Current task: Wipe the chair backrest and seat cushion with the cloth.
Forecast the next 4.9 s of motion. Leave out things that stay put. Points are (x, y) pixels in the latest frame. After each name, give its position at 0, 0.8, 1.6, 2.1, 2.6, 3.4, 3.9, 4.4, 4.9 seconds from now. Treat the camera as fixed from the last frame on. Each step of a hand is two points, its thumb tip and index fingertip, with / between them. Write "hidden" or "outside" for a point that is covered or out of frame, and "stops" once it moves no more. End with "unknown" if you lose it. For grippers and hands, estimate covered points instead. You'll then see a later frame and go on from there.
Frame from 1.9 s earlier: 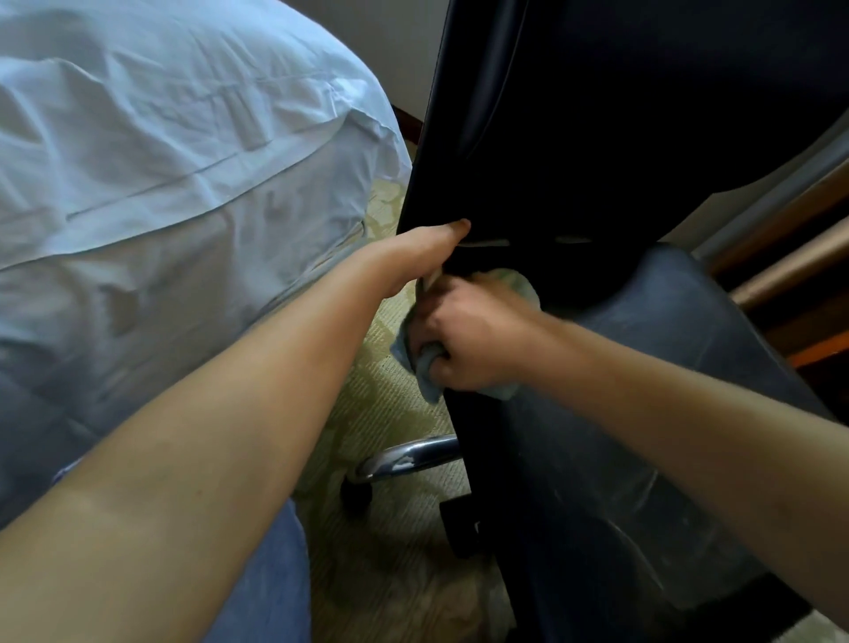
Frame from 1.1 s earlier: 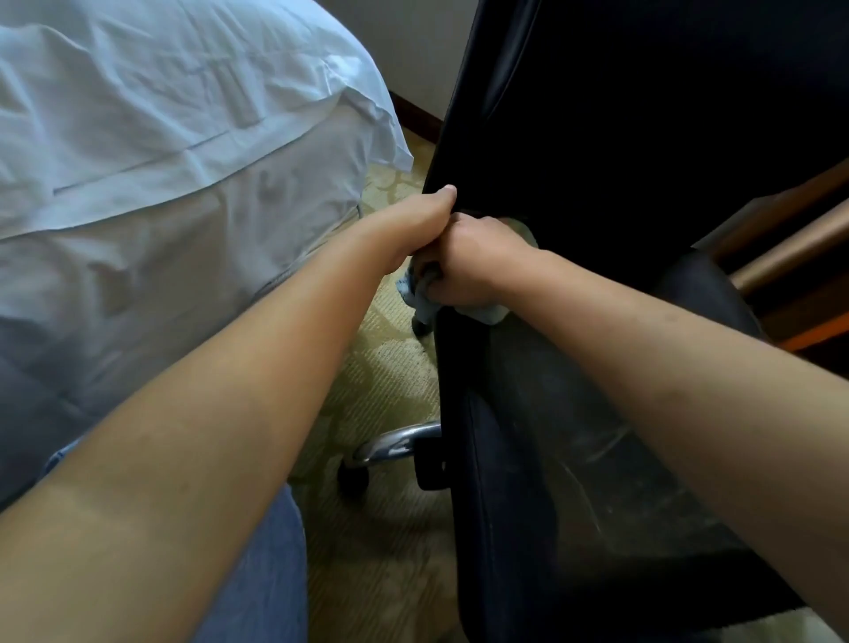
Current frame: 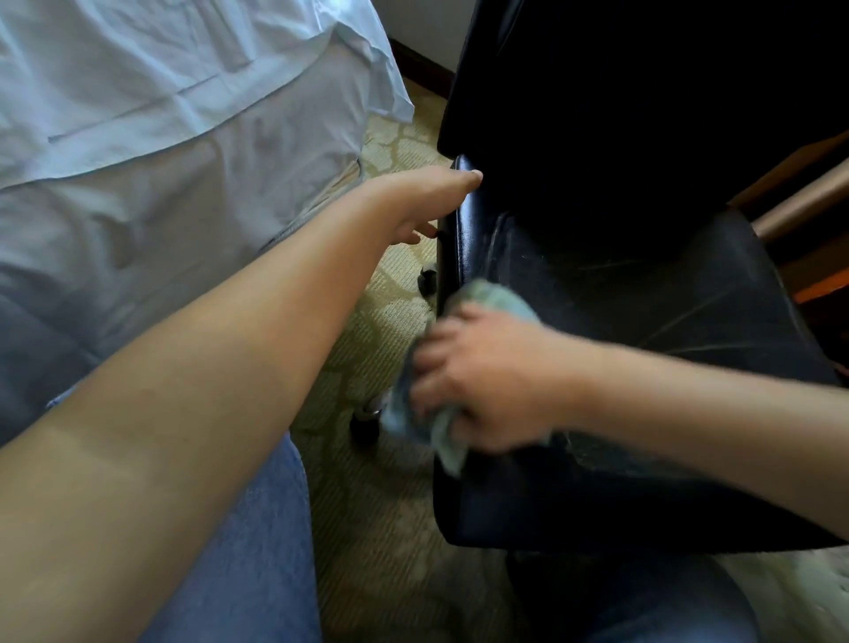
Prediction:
black leather swivel chair: (617, 252) (624, 220) (619, 228) (635, 219) (609, 234) (612, 227) (600, 227) (592, 224) (609, 230)
light green cleaning cloth: (458, 371) (480, 250) (489, 230) (545, 232) (513, 243) (512, 258) (689, 235) (603, 228) (681, 232)
left hand: (479, 175)/(461, 186) (470, 167)/(473, 195) (469, 144)/(457, 189) (510, 144)/(482, 171) (493, 155)/(474, 169) (530, 178)/(519, 163) (577, 218)/(568, 186) (577, 224)/(565, 192) (585, 221)/(580, 185)
right hand: (458, 439)/(427, 414) (474, 253)/(450, 232) (479, 230)/(454, 205) (548, 240)/(529, 204) (505, 251)/(501, 207) (510, 258)/(502, 207) (679, 235)/(691, 214) (604, 234)/(606, 194) (688, 229)/(697, 207)

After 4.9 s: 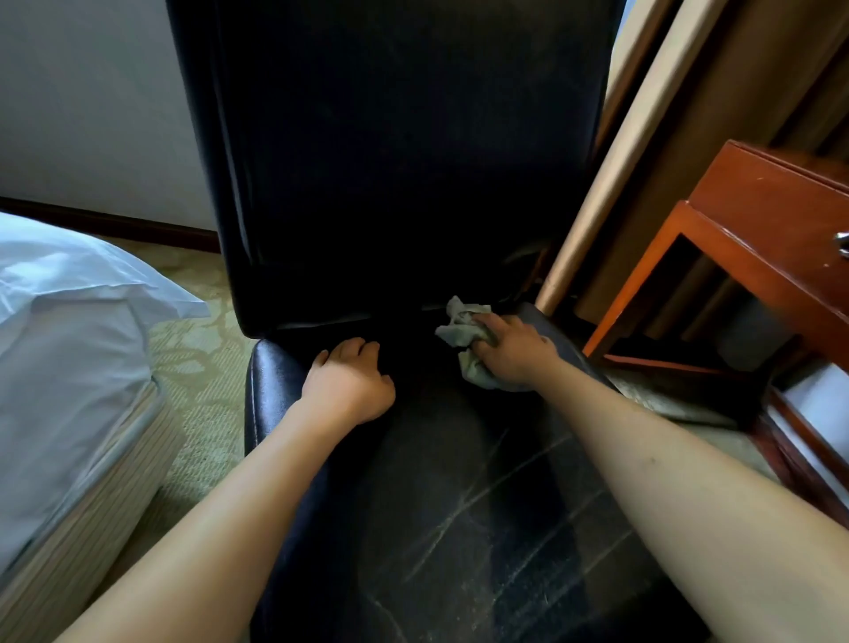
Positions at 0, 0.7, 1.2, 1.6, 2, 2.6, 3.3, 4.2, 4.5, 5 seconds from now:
black leather swivel chair: (414, 369) (417, 358) (417, 356) (428, 358) (438, 351) (465, 357) (506, 363) (528, 378) (515, 373) (515, 366)
light green cleaning cloth: (475, 342) (481, 334) (466, 333) (514, 326) (545, 323) (586, 355) (668, 465) (820, 365) (708, 430) (814, 313)
left hand: (387, 372)/(372, 337) (390, 367)/(380, 329) (390, 364)/(382, 327) (391, 365)/(382, 328) (392, 361)/(388, 325) (421, 350)/(409, 324) (605, 421)/(580, 374) (623, 448)/(591, 390) (618, 442)/(584, 387) (618, 435)/(583, 379)
right hand: (476, 341)/(477, 316) (479, 327)/(479, 308) (457, 326)/(453, 307) (507, 313)/(504, 298) (547, 301)/(542, 298) (585, 335)/(583, 334) (687, 444)/(684, 421) (836, 367)/outside (733, 413)/(743, 394) (839, 296)/outside

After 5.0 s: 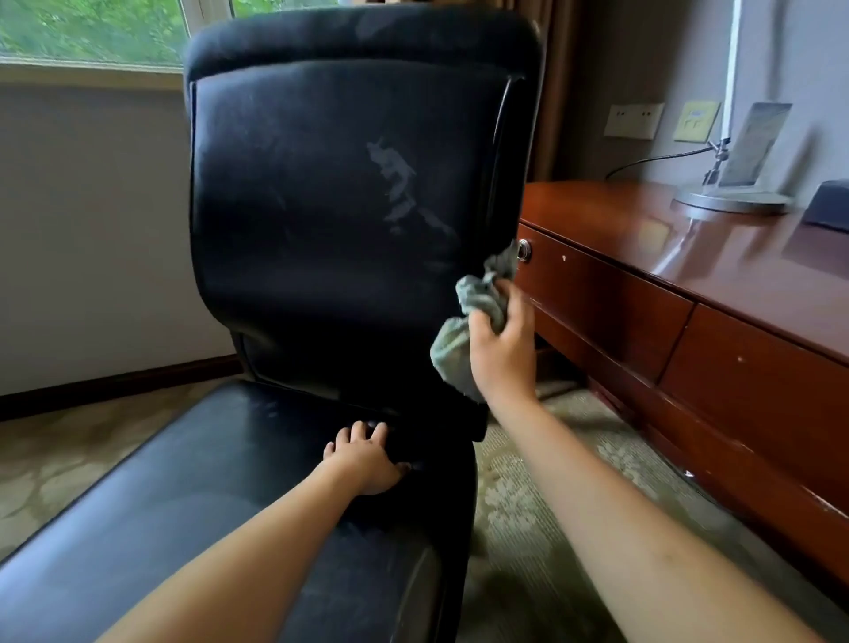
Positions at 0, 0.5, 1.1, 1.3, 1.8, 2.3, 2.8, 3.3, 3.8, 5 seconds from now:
black leather swivel chair: (312, 437) (305, 434) (301, 436) (294, 438) (292, 435) (298, 432) (288, 436) (284, 447) (269, 450) (243, 448)
light green cleaning cloth: (472, 325) (456, 428) (445, 452) (423, 474) (433, 450) (440, 450) (437, 494) (434, 527) (426, 507) (392, 449)
left hand: (413, 462)/(383, 421) (410, 451)/(377, 416) (375, 444)/(379, 419) (372, 445)/(372, 416) (369, 442)/(367, 413) (371, 444)/(374, 424) (371, 451)/(374, 431) (368, 444)/(365, 427) (362, 436)/(353, 414) (338, 423)/(331, 406)
right hand: (474, 311)/(492, 281) (456, 415)/(447, 398) (444, 440)/(435, 416) (422, 475)/(403, 450) (438, 443)/(420, 425) (444, 444)/(430, 420) (438, 482)/(418, 456) (442, 530)/(416, 498) (429, 501)/(404, 476) (381, 449)/(369, 429)

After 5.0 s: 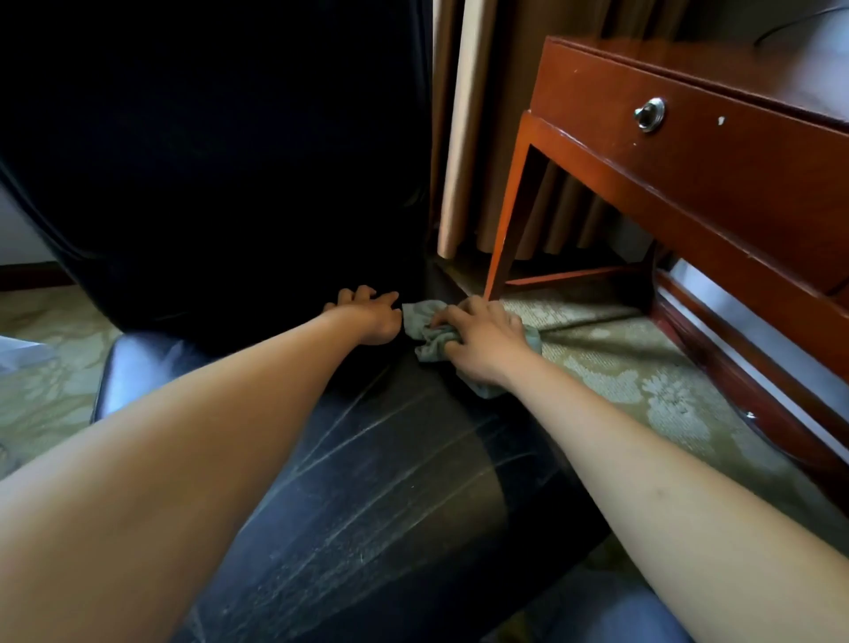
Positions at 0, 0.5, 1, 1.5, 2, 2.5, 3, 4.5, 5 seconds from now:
black leather swivel chair: (299, 322) (293, 310) (281, 318) (276, 331) (259, 335) (255, 344) (251, 337) (249, 363) (243, 364)
light green cleaning cloth: (458, 342) (451, 327) (407, 402) (408, 339) (380, 375) (345, 414) (360, 355) (237, 544) (294, 410)
left hand: (398, 309)/(390, 292) (396, 296)/(390, 284) (376, 303)/(378, 290) (312, 340)/(325, 313) (307, 345)/(320, 315) (297, 350)/(313, 320) (311, 333)/(318, 346) (283, 354)/(275, 342) (253, 380)/(252, 394)
right hand: (446, 340)/(432, 318) (432, 316)/(425, 299) (391, 412)/(370, 383) (392, 337)/(386, 315) (370, 382)/(351, 352) (327, 430)/(310, 398) (324, 352)/(320, 324) (246, 563)/(192, 541) (268, 420)/(262, 376)

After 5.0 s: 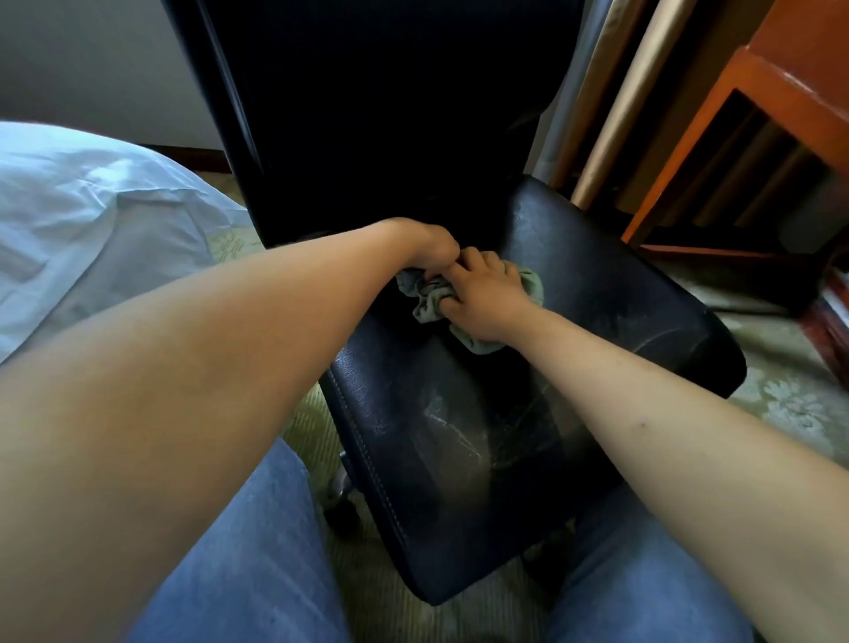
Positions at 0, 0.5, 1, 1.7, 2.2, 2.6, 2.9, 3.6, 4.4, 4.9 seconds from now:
black leather swivel chair: (424, 252) (434, 252) (434, 252) (419, 256) (418, 266) (402, 260) (415, 259) (433, 253) (447, 247) (461, 249)
light green cleaning cloth: (458, 300) (400, 407) (401, 380) (461, 326) (485, 406) (508, 439) (454, 493) (467, 453) (550, 379) (666, 347)
left hand: (429, 268)/(426, 279) (460, 263)/(444, 241) (458, 261)/(435, 264) (457, 262)/(438, 249) (481, 280)/(441, 244) (487, 284)/(448, 244) (521, 285)/(491, 246) (523, 274)/(511, 257) (546, 254)/(521, 251) (575, 266)/(545, 248)
right hand: (440, 301)/(436, 267) (409, 434)/(374, 407) (397, 410)/(367, 378) (448, 335)/(433, 303) (490, 424)/(461, 389) (514, 477)/(481, 433) (456, 546)/(418, 502) (469, 500)/(437, 454) (547, 402)/(520, 367) (666, 345)/(639, 313)

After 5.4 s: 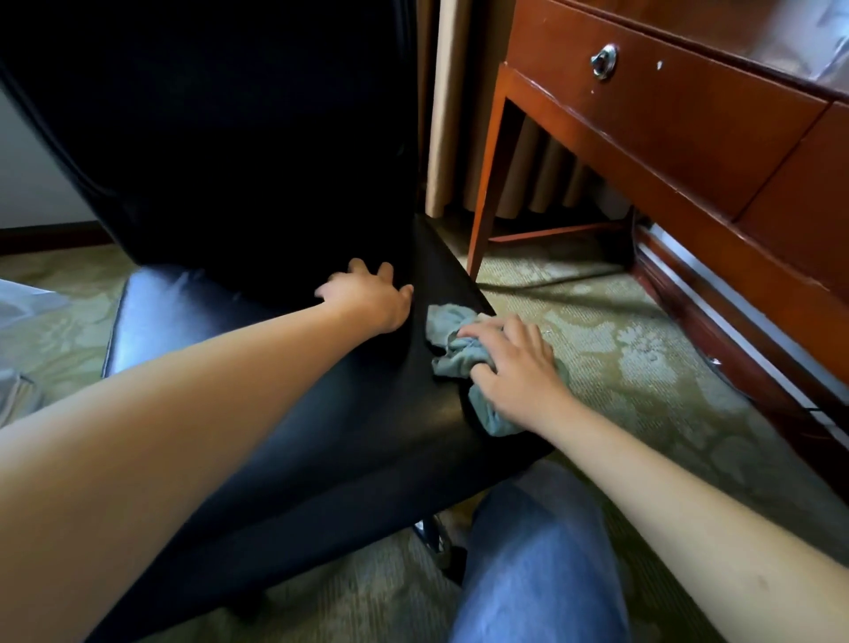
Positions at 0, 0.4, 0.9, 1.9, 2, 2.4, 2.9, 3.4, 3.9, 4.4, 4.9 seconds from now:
black leather swivel chair: (292, 281) (340, 273) (358, 267) (356, 272) (347, 272) (313, 276) (300, 289) (283, 284) (247, 281) (233, 280) (220, 286)
light green cleaning cloth: (480, 362) (449, 397) (444, 409) (500, 366) (500, 356) (512, 351) (524, 331) (486, 388) (471, 366) (477, 327) (488, 318)
left hand: (406, 286)/(375, 267) (423, 277)/(403, 271) (442, 298)/(424, 281) (439, 284)/(414, 255) (437, 279)/(414, 252) (466, 312)/(442, 276) (490, 330)/(474, 289) (481, 296)/(461, 267) (453, 296)/(442, 269) (444, 284)/(429, 258) (450, 301)/(444, 272)
right hand: (477, 366)/(459, 333) (465, 405)/(435, 375) (452, 425)/(445, 383) (499, 357)/(499, 332) (504, 347)/(501, 323) (511, 338)/(500, 315) (524, 312)/(516, 292) (486, 410)/(483, 370) (478, 382)/(468, 348) (487, 333)/(478, 307) (495, 318)/(495, 292)

